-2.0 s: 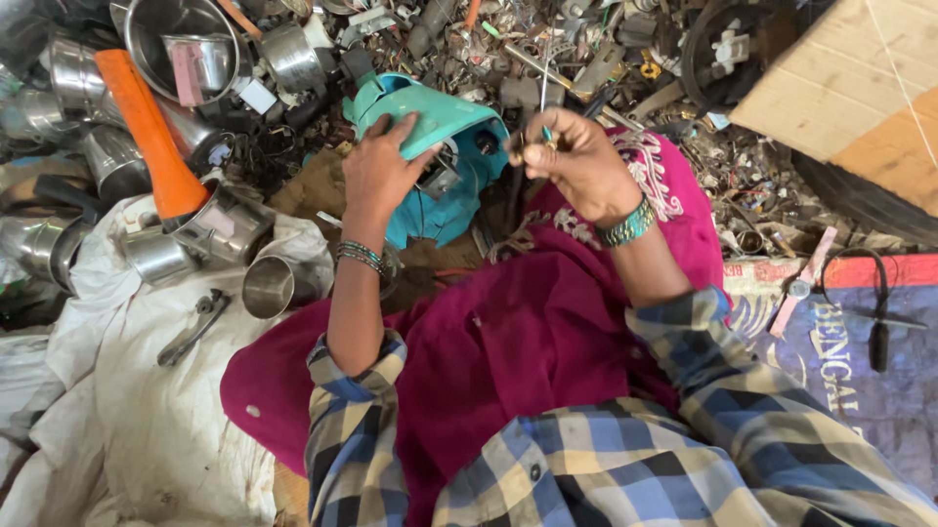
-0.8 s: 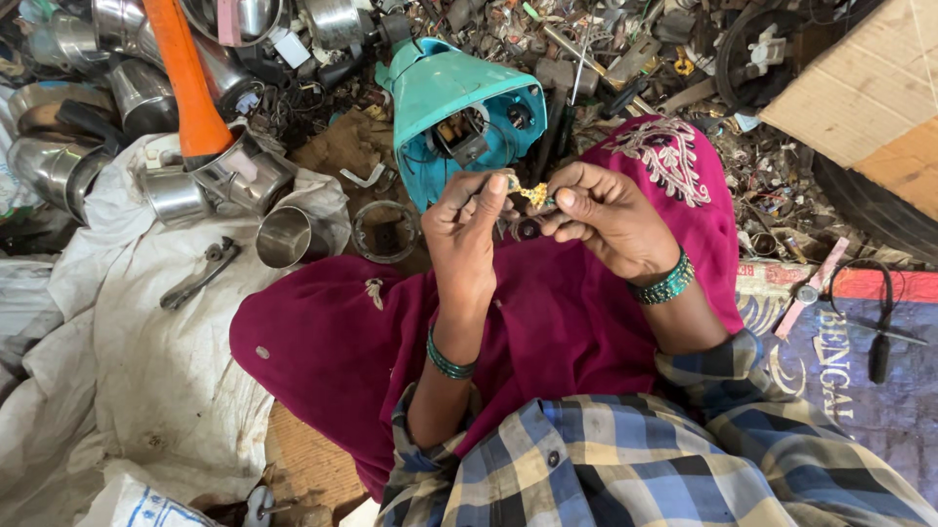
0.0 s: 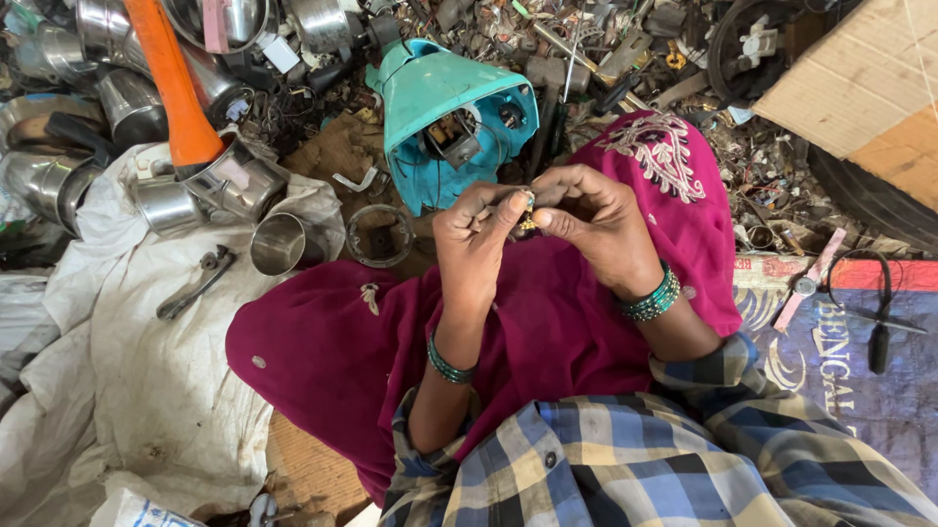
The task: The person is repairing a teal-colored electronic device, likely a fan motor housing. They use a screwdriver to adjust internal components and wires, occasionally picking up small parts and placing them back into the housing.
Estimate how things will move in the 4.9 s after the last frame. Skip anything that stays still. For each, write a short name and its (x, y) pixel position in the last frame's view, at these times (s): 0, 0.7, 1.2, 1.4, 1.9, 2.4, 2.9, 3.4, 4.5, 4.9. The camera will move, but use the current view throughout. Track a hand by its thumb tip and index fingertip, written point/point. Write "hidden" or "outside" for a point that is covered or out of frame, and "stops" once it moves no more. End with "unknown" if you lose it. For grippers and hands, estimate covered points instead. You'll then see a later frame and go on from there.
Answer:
small gold metal trinket: (528, 218) (545, 198) (550, 200) (550, 199) (539, 225) (526, 230) (533, 216) (531, 213) (548, 199) hidden
left hand: (518, 196)/(524, 192) (539, 214)/(532, 195) (553, 226)/(532, 200) (550, 226)/(537, 197) (532, 218)/(530, 198) (520, 212)/(516, 200) (522, 208)/(522, 193) (519, 209)/(523, 189) (546, 221)/(521, 174) (488, 205)/(477, 178)
right hand: (541, 218)/(536, 189) (561, 204)/(542, 185) (573, 196)/(547, 183) (572, 195)/(548, 184) (547, 204)/(531, 192) (531, 216)/(521, 199) (546, 213)/(538, 189) (552, 202)/(545, 196) (561, 196)/(556, 180) (748, 26)/outside

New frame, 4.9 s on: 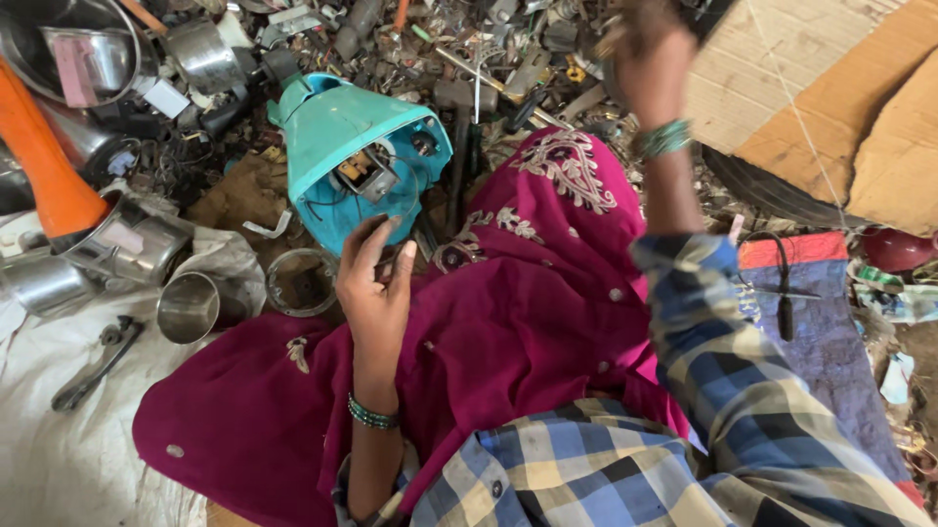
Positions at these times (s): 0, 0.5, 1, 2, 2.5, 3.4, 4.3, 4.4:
teal plastic motor housing: (363, 161) (363, 161) (361, 139) (334, 113) (344, 125) (366, 146) stops
screwdriver with dark green handle: (476, 117) (476, 117) (473, 105) (489, 105) (487, 88) (393, 150) (390, 176) (390, 176)
left hand: (410, 244)/(394, 219) (366, 180)/(328, 139) (355, 149)/(350, 106) (269, 57)/(252, 50) (290, 71)/(269, 64) (374, 114)/(338, 93) (374, 110)/(341, 78) (376, 111)/(342, 77)
right hand: (628, 37)/(626, 11) (473, 119)/(475, 112) (473, 141)/(476, 124) (481, 148)/(490, 145) (493, 131)/(494, 117) (443, 173)/(447, 152) (435, 195)/(437, 175) (434, 196)/(435, 176)

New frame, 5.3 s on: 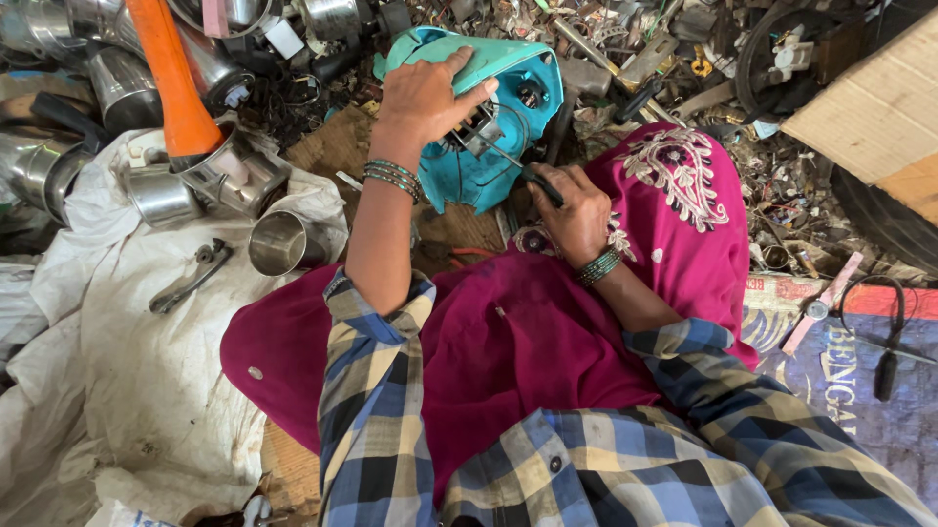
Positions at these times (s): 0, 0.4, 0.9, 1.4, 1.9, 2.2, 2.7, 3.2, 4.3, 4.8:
screwdriver with dark green handle: (517, 164) (514, 168) (507, 179) (498, 171) (508, 175) (506, 175) (504, 182) (501, 172) (504, 171) (511, 188)
right hand: (531, 185)/(535, 163) (529, 191)/(534, 165) (518, 195)/(515, 183) (504, 193)/(503, 179) (514, 181)/(530, 180) (506, 191)/(522, 176) (511, 190)/(506, 199) (509, 199)/(507, 173) (518, 197)/(514, 167) (537, 200)/(520, 202)

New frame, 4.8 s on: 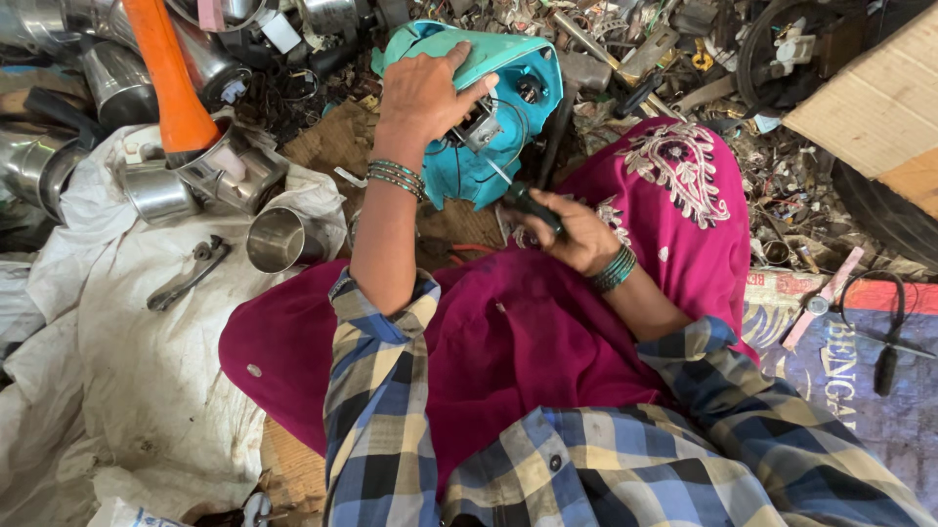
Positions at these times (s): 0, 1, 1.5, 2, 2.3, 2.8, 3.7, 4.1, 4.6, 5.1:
teal plastic motor housing: (476, 114) (476, 113) (477, 114) (475, 113) (474, 108) (445, 80) stops
screwdriver with dark green handle: (509, 181) (507, 177) (496, 175) (499, 169) (514, 164) (564, 137) (520, 136) stops
left hand: (495, 84)/(462, 44) (495, 85)/(462, 46) (499, 88)/(465, 45) (499, 81)/(464, 40) (491, 73)/(459, 36) (417, 6)/(382, 16) outside (408, 1)/(376, 9) stops
right hand: (535, 194)/(518, 196) (521, 202)/(523, 179) (516, 191)/(506, 183) (518, 202)/(504, 182) (536, 191)/(523, 172) (562, 173)/(575, 146) (536, 165)/(537, 139) (544, 162)/(535, 141) stops

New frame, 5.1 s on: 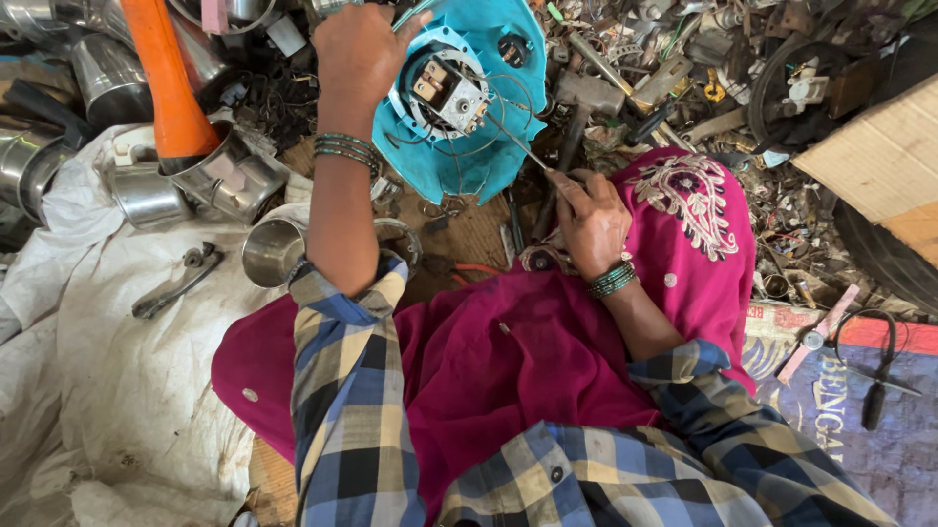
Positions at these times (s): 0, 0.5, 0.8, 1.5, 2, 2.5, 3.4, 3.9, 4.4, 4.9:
screwdriver with dark green handle: (539, 164) (542, 167) (534, 169) (540, 142) (535, 176) (560, 152) (535, 171) stops
left hand: (429, 19)/(388, 25) (441, 27)/(401, 41) (446, 30)/(405, 46) (441, 26)/(402, 45) (420, 13)/(383, 32) (410, 13)/(380, 9) (416, 30)/(376, 50) (418, 32)/(385, 44) stops
right hand: (561, 192)/(551, 170) (560, 182)/(572, 153) (548, 183)/(541, 176) (572, 184)/(555, 142) (543, 208)/(550, 168) (569, 176)/(575, 153) (551, 192)/(548, 174) (559, 188)/(553, 172) stops

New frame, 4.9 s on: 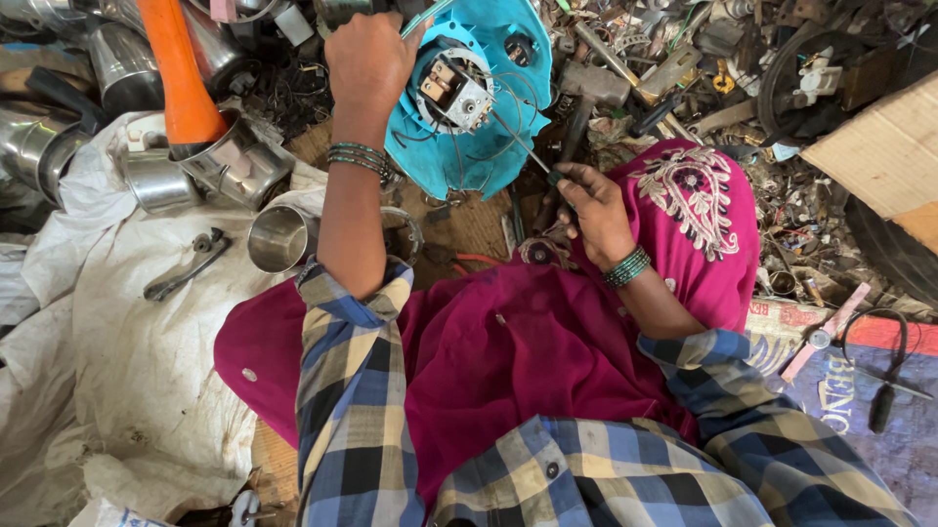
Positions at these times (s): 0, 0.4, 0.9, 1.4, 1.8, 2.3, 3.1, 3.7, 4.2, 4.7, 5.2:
screwdriver with dark green handle: (541, 164) (542, 165) (541, 164) (531, 165) (533, 154) (528, 154) (531, 180) (527, 180) (527, 180) (529, 181) (528, 171)
left hand: (428, 25)/(395, 36) (430, 28)/(399, 33) (432, 27)/(400, 30) (435, 29)/(407, 35) (442, 30)/(406, 41) (436, 22)/(400, 34) (432, 24)/(399, 27) (433, 25)/(401, 28) (433, 25)/(406, 25) (444, 29)/(415, 32) (446, 22)/(413, 27)
right hand: (563, 184)/(557, 169) (563, 184)/(557, 169) (564, 183)/(556, 168) (550, 183)/(539, 180) (553, 172)/(539, 151) (558, 202)/(542, 157) (546, 203)/(540, 186) (544, 202)/(537, 184) (543, 202)/(535, 184) (539, 197)/(532, 180) (540, 194)/(537, 168)

